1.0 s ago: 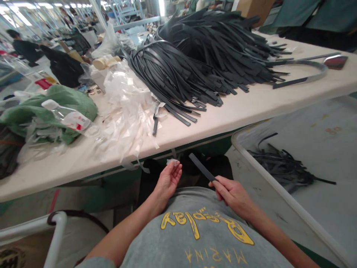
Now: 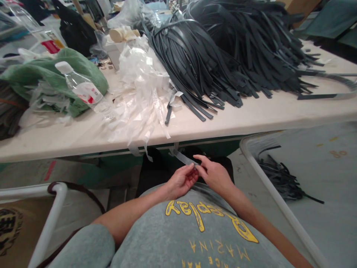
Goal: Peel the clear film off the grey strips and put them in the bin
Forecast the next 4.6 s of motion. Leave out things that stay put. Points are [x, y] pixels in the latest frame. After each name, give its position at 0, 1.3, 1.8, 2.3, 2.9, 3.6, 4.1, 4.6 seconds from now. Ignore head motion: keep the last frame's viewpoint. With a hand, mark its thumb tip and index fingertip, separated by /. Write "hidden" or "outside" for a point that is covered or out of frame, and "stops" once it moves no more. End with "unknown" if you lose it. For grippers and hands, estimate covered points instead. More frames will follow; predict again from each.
grey strip: [191, 163] [216, 178] [199, 175] [254, 238] [235, 219] [310, 171] outside hidden
clear plastic sleeve: [182, 157] [183, 159] [193, 171] [228, 223] [221, 215] [276, 179] [350, 177] hidden
left hand: [191, 164]/[191, 165] [185, 160]/[184, 162] [190, 162]/[196, 166] [202, 168]/[204, 170] [227, 181]/[227, 184] unknown
right hand: [201, 168]/[197, 159] [242, 194]/[228, 190] [208, 176]/[200, 180] [314, 180]/[294, 184] [256, 151]/[241, 151] [355, 163]/[349, 160] outside [312, 153]/[314, 150]

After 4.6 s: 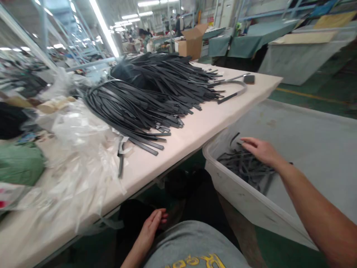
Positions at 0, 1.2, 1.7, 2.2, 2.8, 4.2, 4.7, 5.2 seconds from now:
grey strip: hidden [184, 176] [192, 194] [187, 190] [150, 204] [151, 235] [149, 240] [143, 245]
clear plastic sleeve: hidden hidden hidden [102, 223] [109, 228] [108, 227] [114, 222] [88, 234]
left hand: [159, 211]/[164, 211] [154, 153]/[163, 150] [213, 240]/[217, 247] [106, 232]/[111, 230] [116, 236]/[126, 237] [124, 222]/[129, 223] [127, 228]/[134, 223] [114, 239]/[124, 226]
right hand: [238, 145]/[237, 142] [206, 190]/[203, 187] [198, 190]/[188, 189] [185, 185]/[179, 205] [148, 219]/[151, 226] [159, 248]/outside [158, 253]/[159, 261] [159, 250]/[145, 221]

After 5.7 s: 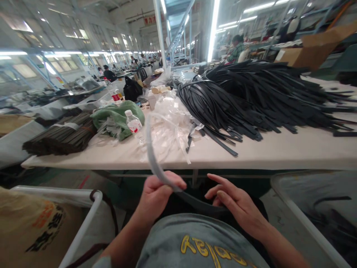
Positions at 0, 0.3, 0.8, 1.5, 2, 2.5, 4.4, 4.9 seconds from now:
grey strip: [187, 198] [124, 201] [163, 204] [162, 198] [159, 197] [184, 215] outside hidden
clear plastic sleeve: [152, 155] [42, 218] [143, 200] [152, 195] [152, 194] [166, 213] outside hidden
left hand: [174, 185]/[178, 186] [100, 194]/[104, 191] [152, 204]/[153, 202] [154, 196]/[155, 194] [158, 199]/[159, 197] [125, 194]/[127, 190] unknown
right hand: [220, 189]/[208, 176] [185, 219]/[172, 199] [172, 206]/[161, 200] [166, 205]/[160, 204] [160, 195]/[154, 200] unknown

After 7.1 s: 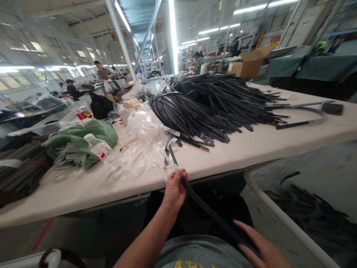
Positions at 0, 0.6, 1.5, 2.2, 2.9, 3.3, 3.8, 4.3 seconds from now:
grey strip: [215, 216] [181, 192] [192, 206] [191, 206] [185, 214] [157, 236] [148, 244] [155, 226]
clear plastic sleeve: [172, 170] [152, 182] [155, 184] [154, 186] [154, 196] [75, 247] [121, 220] [124, 238]
left hand: [182, 170]/[181, 172] [152, 178]/[152, 180] [152, 184]/[154, 185] [151, 187]/[152, 187] [169, 208]/[172, 207] [154, 242]/[157, 239] [131, 236]/[132, 235] [136, 234]/[135, 237]
right hand: [230, 237]/[222, 216] [197, 202]/[192, 204] [211, 219]/[208, 218] [210, 220]/[208, 218] [197, 227]/[189, 211] [173, 241]/[159, 223] [146, 249]/[134, 235] [146, 231]/[138, 221]

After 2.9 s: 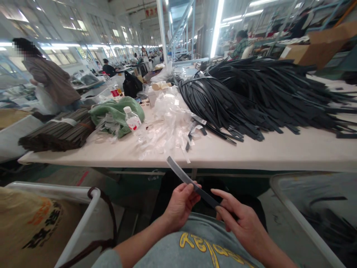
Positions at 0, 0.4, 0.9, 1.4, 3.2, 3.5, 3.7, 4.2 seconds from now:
grey strip: [202, 194] [175, 202] [160, 207] [164, 196] [163, 200] [167, 215] [160, 230] [183, 205]
clear plastic sleeve: [178, 170] [121, 186] [147, 182] [146, 196] [156, 196] [152, 210] [145, 230] [175, 210]
left hand: [192, 183]/[193, 183] [179, 202]/[180, 202] [154, 195]/[155, 195] [156, 197]/[156, 198] [150, 191]/[157, 189] [125, 188]/[128, 183] [132, 187]/[137, 185] [172, 199]/[179, 198]
right hand: [216, 205]/[209, 191] [195, 207]/[183, 190] [169, 207]/[159, 194] [167, 195]/[160, 186] [168, 196]/[164, 202] [203, 197]/[203, 208] [195, 181]/[190, 189] [195, 146]/[186, 147]

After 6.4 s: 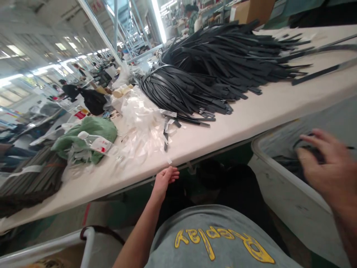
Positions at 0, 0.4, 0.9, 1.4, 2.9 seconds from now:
clear plastic sleeve: [168, 160] [166, 157] [165, 180] [162, 187] [175, 184]
left hand: [170, 165]/[175, 169] [170, 163]/[173, 164] [172, 193]/[177, 195] [159, 177]/[161, 172] [188, 197]/[191, 201]
right hand: [286, 150]/[282, 138] [215, 170]/[209, 167] [159, 166]/[160, 168] [154, 175]/[157, 177] [163, 167]/[165, 170]

